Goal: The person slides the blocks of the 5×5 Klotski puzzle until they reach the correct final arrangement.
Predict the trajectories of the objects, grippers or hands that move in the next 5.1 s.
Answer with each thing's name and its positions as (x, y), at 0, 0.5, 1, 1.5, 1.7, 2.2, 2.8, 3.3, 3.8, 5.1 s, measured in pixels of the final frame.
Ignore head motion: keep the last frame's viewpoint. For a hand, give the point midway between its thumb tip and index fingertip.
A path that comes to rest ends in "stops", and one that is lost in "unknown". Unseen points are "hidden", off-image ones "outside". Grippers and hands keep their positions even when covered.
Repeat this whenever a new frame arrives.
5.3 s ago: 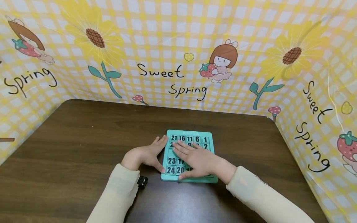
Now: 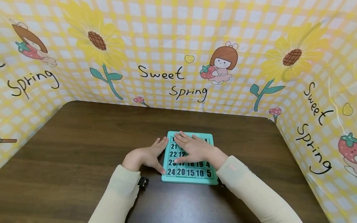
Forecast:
teal number tile 11: hidden hidden (190, 140) (187, 140) (186, 140) (183, 140) stops
teal number tile 6: hidden hidden hidden hidden hidden hidden (197, 141) (194, 141) (190, 140) (190, 140)
right hand: (168, 148) (173, 147) (184, 148) unknown

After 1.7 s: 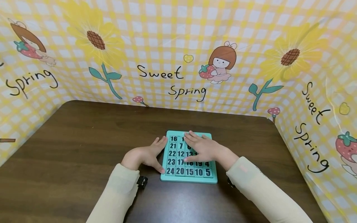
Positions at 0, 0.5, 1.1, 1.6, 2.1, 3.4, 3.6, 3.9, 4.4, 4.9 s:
teal number tile 6: hidden hidden (196, 140) (193, 140) (189, 140) stops

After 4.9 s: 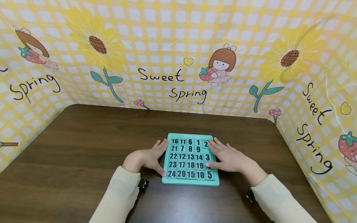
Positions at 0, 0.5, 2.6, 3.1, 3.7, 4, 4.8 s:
teal number tile 4: (208, 166) (208, 166) (208, 166) (208, 162) (207, 157) stops

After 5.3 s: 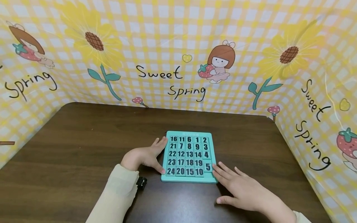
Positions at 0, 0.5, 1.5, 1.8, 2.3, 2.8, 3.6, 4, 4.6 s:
teal number tile 10: (199, 172) (199, 172) (199, 172) (201, 172) (205, 172) (208, 172) hidden hidden hidden
teal number tile 15: (190, 172) (190, 172) (190, 172) (190, 172) (190, 172) (190, 172) (190, 171) (193, 172) (199, 172)

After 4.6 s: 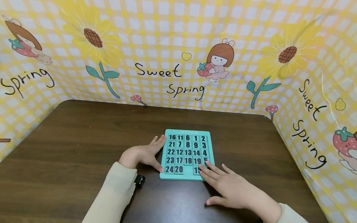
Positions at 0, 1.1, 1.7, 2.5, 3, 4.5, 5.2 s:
teal number tile 24: (170, 169) (170, 169) (170, 169) (170, 169) hidden (179, 170) hidden
right hand: (195, 185) (178, 185) (183, 185) (175, 182) unknown

